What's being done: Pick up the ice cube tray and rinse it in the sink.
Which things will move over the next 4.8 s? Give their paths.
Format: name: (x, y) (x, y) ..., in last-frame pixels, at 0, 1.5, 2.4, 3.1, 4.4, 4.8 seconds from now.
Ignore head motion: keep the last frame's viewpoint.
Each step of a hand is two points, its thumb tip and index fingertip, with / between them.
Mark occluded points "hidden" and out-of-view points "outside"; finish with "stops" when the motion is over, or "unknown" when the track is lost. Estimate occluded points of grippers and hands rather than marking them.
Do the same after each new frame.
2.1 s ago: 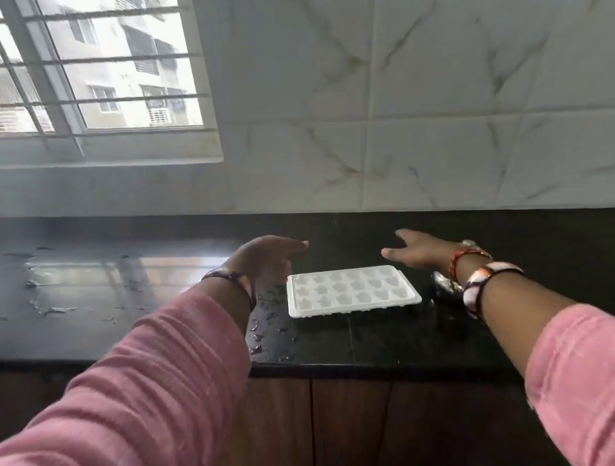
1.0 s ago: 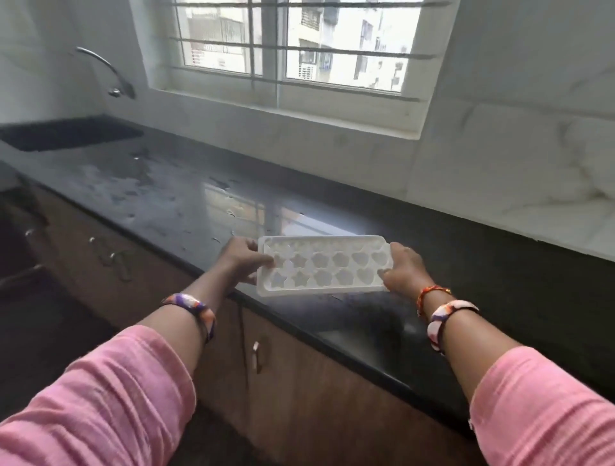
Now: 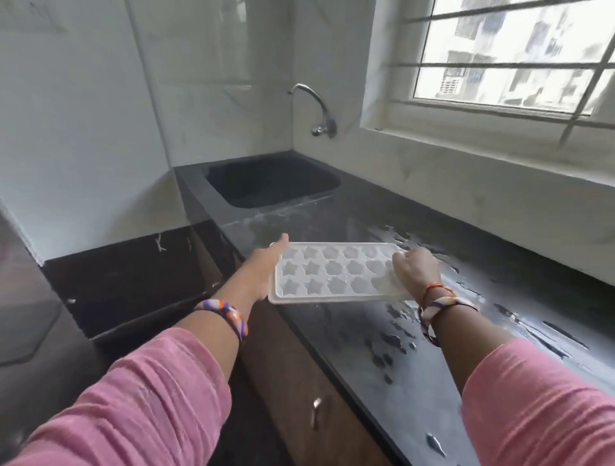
white ice cube tray: (338, 272) (285, 171) (291, 173) (290, 180) (282, 183) (272, 183)
left hand: (285, 235)/(296, 256) (275, 158)/(284, 168) (293, 167)/(296, 175) (291, 170)/(295, 179) (292, 172)/(293, 179) (282, 173)/(283, 177)
right hand: (398, 253)/(398, 263) (298, 152)/(309, 157) (317, 125)/(325, 135) (317, 133)/(328, 142) (286, 171)/(289, 176) (286, 176)/(286, 180)

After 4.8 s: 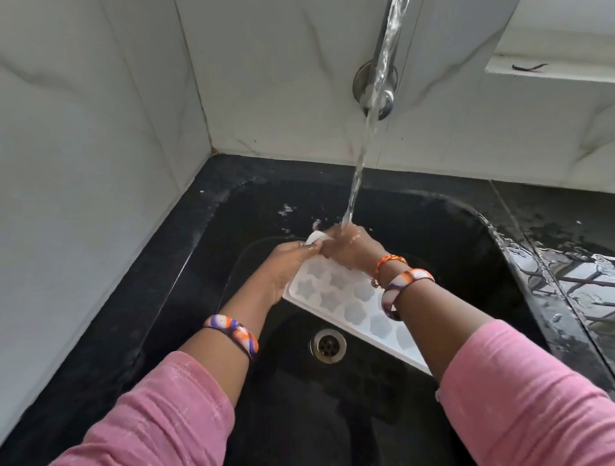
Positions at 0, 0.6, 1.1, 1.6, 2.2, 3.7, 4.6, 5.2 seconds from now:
white ice cube tray: (365, 306) (334, 327) (325, 319) (332, 317) (323, 309) (329, 288) (336, 289) (328, 283)
left hand: (318, 245)/(322, 254) (285, 262)/(309, 276) (287, 252)/(310, 266) (292, 251)/(315, 264) (288, 242)/(311, 259) (288, 250)/(304, 271) (303, 239)/(311, 264) (291, 235)/(308, 259)
right hand: (318, 243)/(322, 252) (332, 246)/(338, 235) (334, 254)/(325, 256) (341, 242)/(339, 238) (337, 246)/(334, 249) (323, 242)/(323, 251) (340, 237)/(346, 237) (325, 235)/(328, 234)

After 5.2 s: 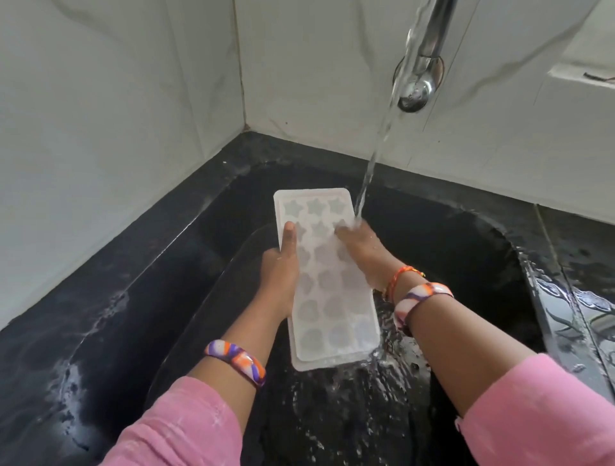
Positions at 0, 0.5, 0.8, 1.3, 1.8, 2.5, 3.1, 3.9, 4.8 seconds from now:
white ice cube tray: (326, 275) (336, 274) (330, 272) (342, 254) (331, 247) (333, 248) (334, 248) (330, 227) (331, 226)
left hand: (295, 216)/(311, 247) (308, 213)/(320, 245) (302, 212)/(317, 242) (323, 230)/(332, 248) (313, 220)/(323, 240) (313, 210)/(323, 240) (309, 213)/(322, 238) (317, 216)/(319, 233) (316, 211)/(311, 230)
right hand: (332, 225)/(338, 227) (346, 222)/(353, 216) (347, 217)/(349, 216) (356, 205)/(350, 214) (341, 221)/(345, 221) (342, 228)/(356, 224) (345, 224)/(344, 215) (343, 205)/(341, 205) (350, 223)/(352, 219)

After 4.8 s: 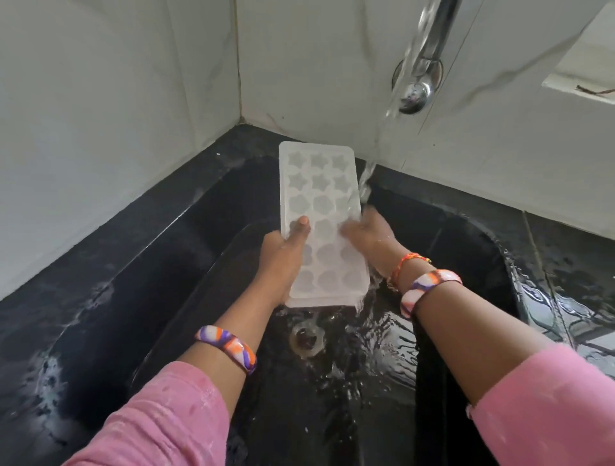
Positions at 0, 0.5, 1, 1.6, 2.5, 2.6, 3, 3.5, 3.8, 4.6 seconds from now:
white ice cube tray: (324, 224) (323, 210) (313, 199) (315, 204) (308, 189) (299, 183) (283, 178) (307, 188) (302, 183) (309, 193)
left hand: (310, 209)/(303, 227) (318, 220)/(321, 224) (318, 228)/(314, 217) (318, 231)/(312, 220) (320, 236)/(309, 218) (314, 228)/(303, 210) (312, 219)/(299, 203) (326, 233)/(313, 216) (326, 229)/(314, 217) (335, 249)/(326, 218)
right hand: (343, 222)/(346, 217) (348, 214)/(345, 217) (336, 225)/(329, 215) (335, 231)/(328, 227) (332, 211)/(326, 212) (329, 216)/(321, 210) (329, 212)/(324, 217) (341, 232)/(338, 222) (343, 224)/(336, 220) (333, 231)/(347, 171)

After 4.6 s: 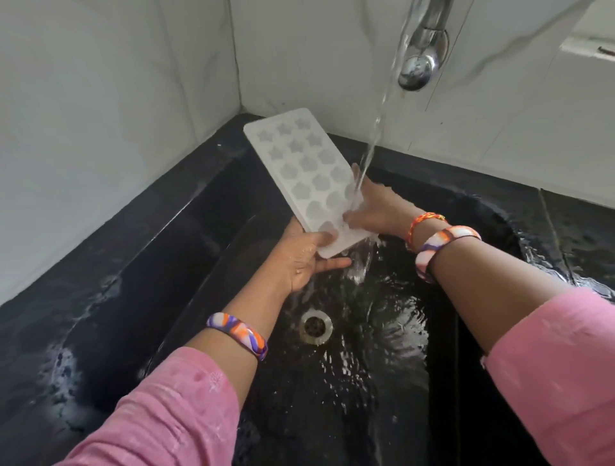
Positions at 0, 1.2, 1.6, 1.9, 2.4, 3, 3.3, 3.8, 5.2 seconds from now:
white ice cube tray: (311, 180) (322, 187) (320, 186) (320, 186) (338, 204) (331, 215) (335, 218) (337, 207) (347, 231)
left hand: (340, 236)/(330, 204) (327, 226)/(321, 200) (318, 227)/(316, 201) (316, 225)/(310, 200) (326, 221)/(334, 211) (303, 197)/(312, 199) (306, 198)/(314, 198) (311, 196)/(328, 192) (312, 201)/(327, 205)
right hand: (337, 217)/(350, 155) (330, 216)/(361, 185) (330, 213)/(363, 160) (328, 214)/(359, 179) (346, 223)/(368, 196) (328, 217)/(360, 186) (328, 221)/(365, 181) (333, 211)/(361, 159) (331, 207)/(368, 154)

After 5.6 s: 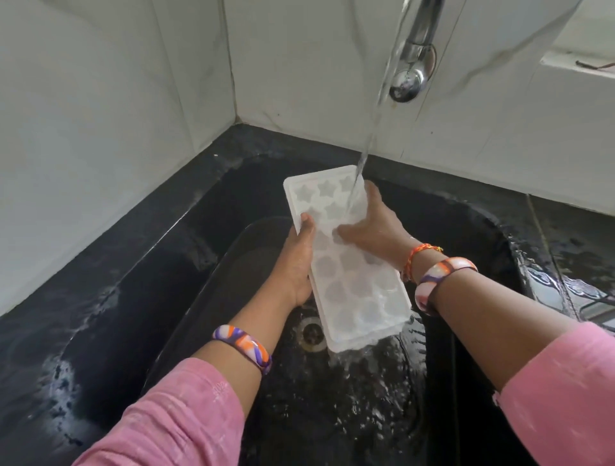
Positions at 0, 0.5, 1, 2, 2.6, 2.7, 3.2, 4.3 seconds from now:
white ice cube tray: (347, 256) (348, 266) (351, 266) (349, 285) (353, 283) (352, 282) (372, 293) (380, 274)
left hand: (308, 211)/(327, 212) (317, 218)/(322, 217) (318, 216)/(328, 217) (312, 205)/(335, 225) (304, 205)/(327, 217) (306, 205)/(325, 214) (328, 217)/(345, 220) (345, 230)/(362, 236)
right hand: (337, 226)/(358, 185) (335, 217)/(377, 177) (339, 215)/(383, 173) (342, 212)/(379, 178) (338, 205)/(354, 182) (342, 207)/(360, 181) (339, 215)/(373, 184) (343, 200)/(373, 181)

